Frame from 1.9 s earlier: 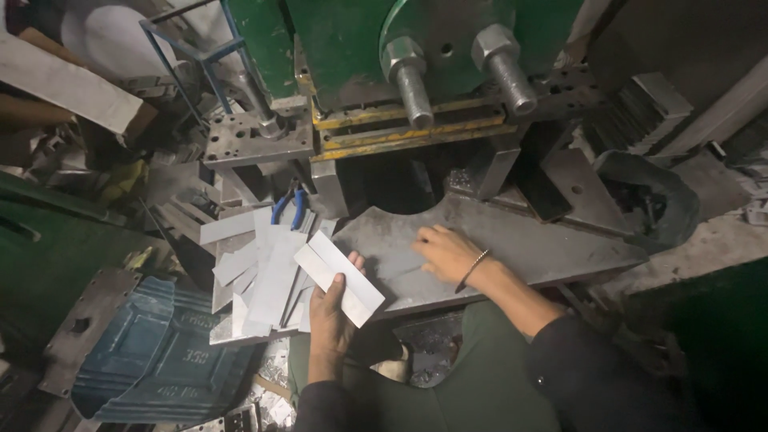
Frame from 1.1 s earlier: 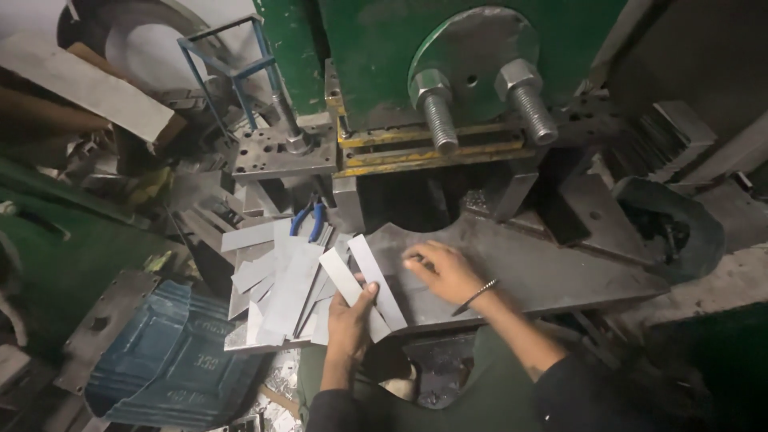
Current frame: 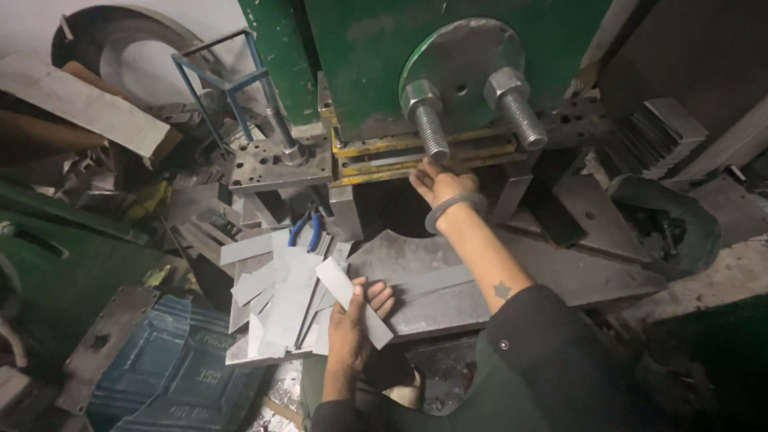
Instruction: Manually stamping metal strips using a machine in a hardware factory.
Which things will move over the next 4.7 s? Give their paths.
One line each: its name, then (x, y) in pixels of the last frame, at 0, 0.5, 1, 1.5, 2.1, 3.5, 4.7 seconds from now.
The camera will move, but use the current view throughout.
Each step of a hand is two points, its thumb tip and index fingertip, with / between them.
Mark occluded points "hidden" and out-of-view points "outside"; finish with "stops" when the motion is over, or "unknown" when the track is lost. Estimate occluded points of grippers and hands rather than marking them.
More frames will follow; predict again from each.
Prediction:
flat metal strip: (414, 158) (422, 159) (431, 220) (439, 285) hidden hidden hidden
flat metal strip: hidden hidden hidden hidden (407, 254) (425, 161) (451, 280)
left hand: (357, 289)/(363, 281) (349, 296)/(361, 279) (353, 291)/(357, 278) (360, 295)/(361, 286) (361, 289)/(366, 287) (362, 298)/(360, 283) (380, 301)/(369, 285)
right hand: (429, 164)/(432, 163) (443, 166)/(444, 167) (444, 158)/(447, 154) (442, 293)/(443, 302) (414, 262)/(414, 259) (445, 173)/(448, 160) (391, 291)/(396, 286)

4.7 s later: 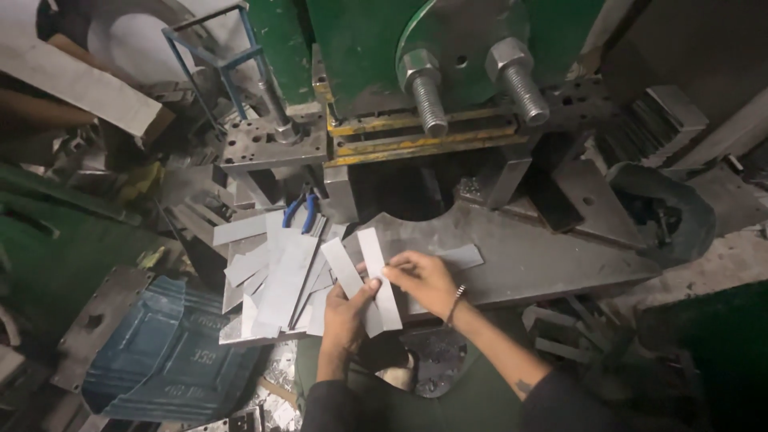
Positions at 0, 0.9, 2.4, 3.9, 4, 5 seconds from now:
small bunch of flat metal strips: (352, 286) (351, 284) (359, 272) stops
flat metal strip: (379, 278) (415, 137) (433, 263) hidden hidden hidden
left hand: (375, 280)/(364, 265) (356, 275)/(363, 262) (351, 270)/(347, 263) (355, 274)/(355, 262) (354, 271)/(351, 260) (356, 277)/(359, 265)
right hand: (385, 271)/(390, 266) (433, 142)/(435, 142) (441, 251)/(441, 262) (436, 136)/(440, 145) (435, 134)/(439, 143) (440, 139)/(442, 144)

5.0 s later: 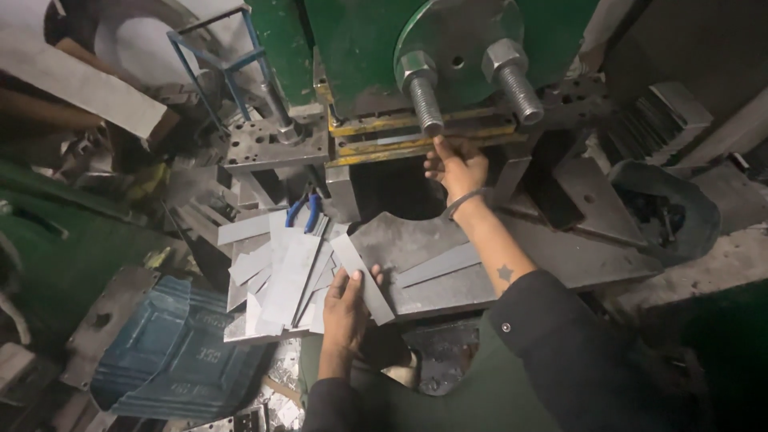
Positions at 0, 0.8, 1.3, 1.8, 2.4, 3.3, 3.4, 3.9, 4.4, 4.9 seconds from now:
flat metal strip: (418, 136) (418, 137) (421, 145) (435, 252) hidden hidden hidden hidden hidden hidden
flat metal strip: hidden hidden hidden hidden (421, 161) (421, 142) (420, 145) (420, 139) (429, 175) (440, 215)
left hand: (357, 278)/(361, 267) (362, 280)/(360, 264) (365, 276)/(357, 267) (371, 286)/(361, 277) (355, 278)/(363, 265) (355, 278)/(363, 267) (355, 281)/(362, 269) (359, 271)/(361, 260) stops
right hand: (439, 142)/(442, 147) (441, 143)/(443, 145) (447, 142)/(450, 138) (421, 282)/(421, 282) (437, 171)/(441, 169) (438, 143)/(438, 152) (438, 146)/(437, 159) (434, 142)/(436, 166) (443, 144)/(436, 160) (448, 223)/(450, 230)

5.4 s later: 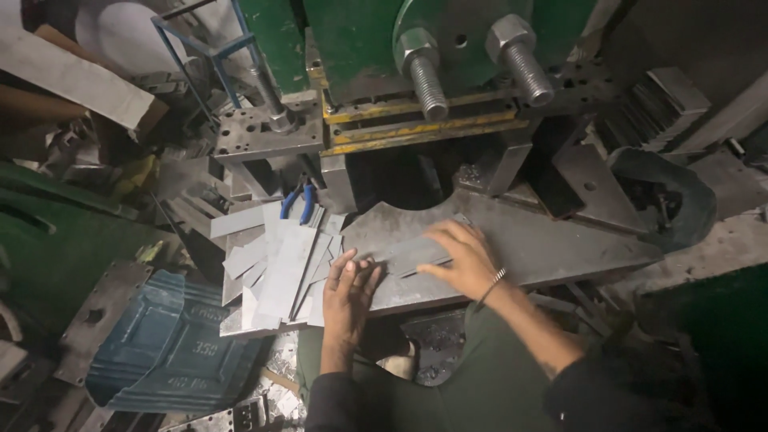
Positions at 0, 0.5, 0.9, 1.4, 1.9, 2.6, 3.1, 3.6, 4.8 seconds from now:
stack of stamped metal strips: (427, 254) (417, 257) (427, 252) (431, 251) (433, 249) (437, 256) (441, 287) (422, 251) (423, 257)
left hand: (351, 261)/(353, 248) (391, 256)/(380, 238) (397, 269)/(403, 247) (380, 267)/(399, 244) (388, 268)/(398, 251) (398, 278)/(407, 254) (396, 301)/(409, 272) (390, 272)/(395, 247) (393, 273)/(386, 253)
right hand: (423, 267)/(425, 242) (435, 267)/(428, 245) (456, 261)/(449, 240) (464, 259)/(453, 238) (466, 259)/(456, 236) (469, 266)/(456, 239) (470, 289)/(458, 266) (442, 256)/(442, 239) (451, 257)/(447, 240)

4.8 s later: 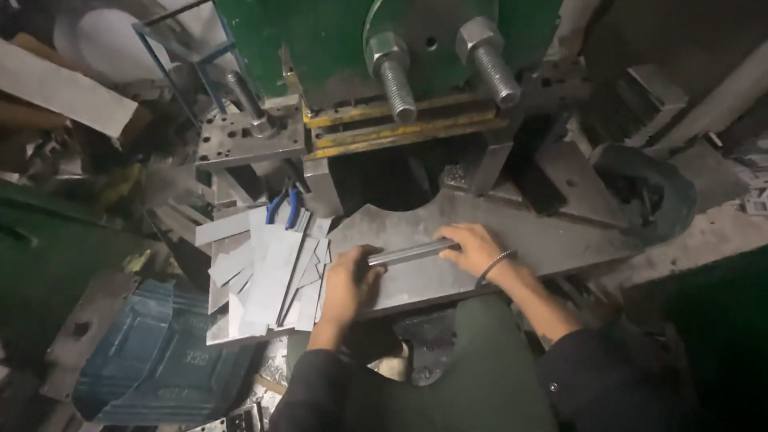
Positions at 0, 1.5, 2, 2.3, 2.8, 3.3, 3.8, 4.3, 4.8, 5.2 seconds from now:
left hand: (383, 269)/(376, 250) (300, 283)/(274, 262) outside outside outside outside outside outside outside outside

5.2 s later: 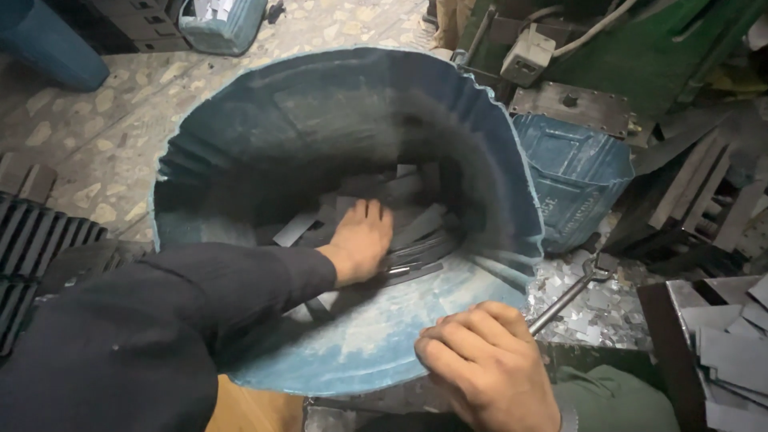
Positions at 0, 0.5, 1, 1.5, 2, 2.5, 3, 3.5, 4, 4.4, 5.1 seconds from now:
large blue plastic tub: (350, 222) (347, 230) (349, 229) (345, 230) (341, 227) (363, 187) (360, 209) (356, 222) (345, 218) (345, 222) (338, 227)
handful of grey metal strips: (384, 228) (395, 235) (402, 239) (404, 242) (406, 238) (375, 165) (380, 208) (406, 220) (396, 226) (403, 227) (402, 235)
left hand: (379, 244)/(381, 219) (390, 271)/(391, 237) (393, 255)/(396, 239) (391, 259)/(393, 252) (382, 258)/(381, 240) (364, 197)/(344, 178) (379, 215)/(370, 197) (399, 236)/(383, 199) (397, 235)/(366, 197) (419, 244)/(394, 202) (418, 249)/(395, 203)
right hand: (420, 362)/(419, 348) (425, 364)/(430, 357) (430, 353)/(433, 356) (428, 352)/(433, 355) (423, 348)/(426, 347) (433, 296)/(435, 283) (436, 337)/(437, 325) (435, 355)/(439, 351) (428, 358)/(428, 348) (430, 360)/(428, 344) (420, 357)/(423, 351)

